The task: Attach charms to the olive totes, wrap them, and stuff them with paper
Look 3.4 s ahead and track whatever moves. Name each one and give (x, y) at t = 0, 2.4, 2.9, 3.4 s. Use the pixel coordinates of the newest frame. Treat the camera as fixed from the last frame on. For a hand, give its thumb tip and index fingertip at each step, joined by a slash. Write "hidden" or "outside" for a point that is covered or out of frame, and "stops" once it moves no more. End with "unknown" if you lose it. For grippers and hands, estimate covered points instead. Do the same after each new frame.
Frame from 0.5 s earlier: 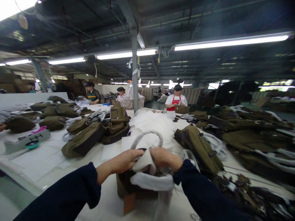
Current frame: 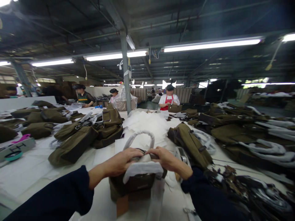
olive tote bag with white-wrapped handles: (137, 181) (143, 180) (139, 181) (142, 186)
left hand: (140, 165)/(146, 159) (158, 177)/(164, 176) unknown
right hand: (151, 162)/(146, 156) (167, 160)/(170, 165) (155, 168)/(160, 172) (167, 173)/(159, 173)

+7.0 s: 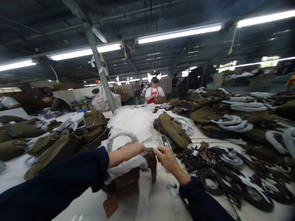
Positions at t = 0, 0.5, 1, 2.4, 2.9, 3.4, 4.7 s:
olive tote bag with white-wrapped handles: (130, 174) (125, 174) (120, 175) (127, 183) (131, 181) (122, 187) (122, 190)
left hand: (143, 155)/(142, 157) (99, 161)/(97, 164) (90, 156)/(94, 152) (100, 179)/(105, 170) (112, 175)/(112, 166) (109, 150)/(105, 141) (116, 147)/(119, 146)
right hand: (154, 149)/(158, 157) (156, 150)/(162, 157) (160, 149)/(164, 146) (143, 155)/(137, 153) (137, 155)/(134, 152) (110, 148)/(116, 147) (130, 142)/(131, 142)

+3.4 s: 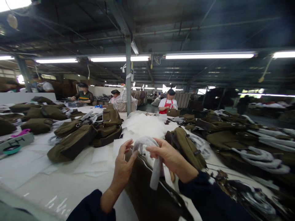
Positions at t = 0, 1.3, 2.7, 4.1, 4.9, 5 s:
olive tote bag with white-wrapped handles: (150, 192) (148, 195) (148, 197) (122, 186) stops
left hand: (136, 151)/(132, 141) (148, 151)/(147, 150) (152, 158)/(151, 153) (124, 137)/(123, 148) (124, 138)/(125, 148) (123, 138)/(125, 147)
right hand: (146, 150)/(148, 151) (158, 149)/(157, 149) (160, 153)/(155, 149) (153, 161)/(152, 159) (151, 166)/(153, 164) (152, 165)/(154, 164)

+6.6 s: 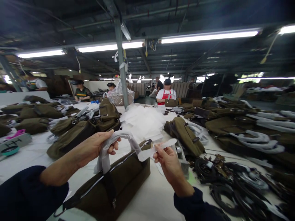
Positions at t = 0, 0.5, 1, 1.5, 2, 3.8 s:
olive tote bag with white-wrapped handles: (113, 185) (106, 191) (108, 182) (101, 186) (102, 194) (97, 198)
small white paper strip: (158, 149) (134, 155) (136, 147) (124, 138) (119, 144) (113, 142)
left hand: (116, 132)/(121, 141) (109, 133)/(112, 150) (112, 134)/(114, 134) (115, 130)/(107, 134) (117, 136)/(114, 138) (112, 136)/(108, 129)
right hand: (158, 146)/(157, 147) (123, 155)/(123, 154) (124, 150)/(123, 144) (122, 137)/(122, 139) (122, 141)/(121, 148) (121, 145)/(124, 153)

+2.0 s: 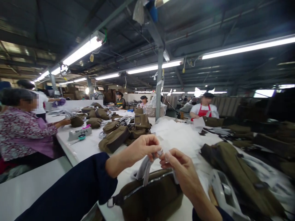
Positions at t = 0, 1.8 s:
olive tote bag with white-wrapped handles: (150, 198) (144, 199)
small white paper strip: (163, 156) (158, 153)
left hand: (164, 149)/(159, 149) (162, 148)/(156, 141)
right hand: (167, 154)/(164, 161) (163, 158)/(165, 167)

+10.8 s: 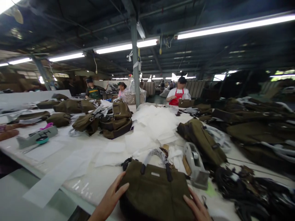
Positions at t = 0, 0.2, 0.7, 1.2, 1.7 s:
left hand: (126, 182)/(126, 172) (128, 184)/(125, 166) (125, 187)/(123, 174) (131, 171)/(132, 161) (149, 163)/(151, 158)
right hand: (187, 195)/(183, 185) (189, 193)/(187, 179) (190, 194)/(192, 181) (186, 197)/(183, 185) (189, 197)/(193, 211)

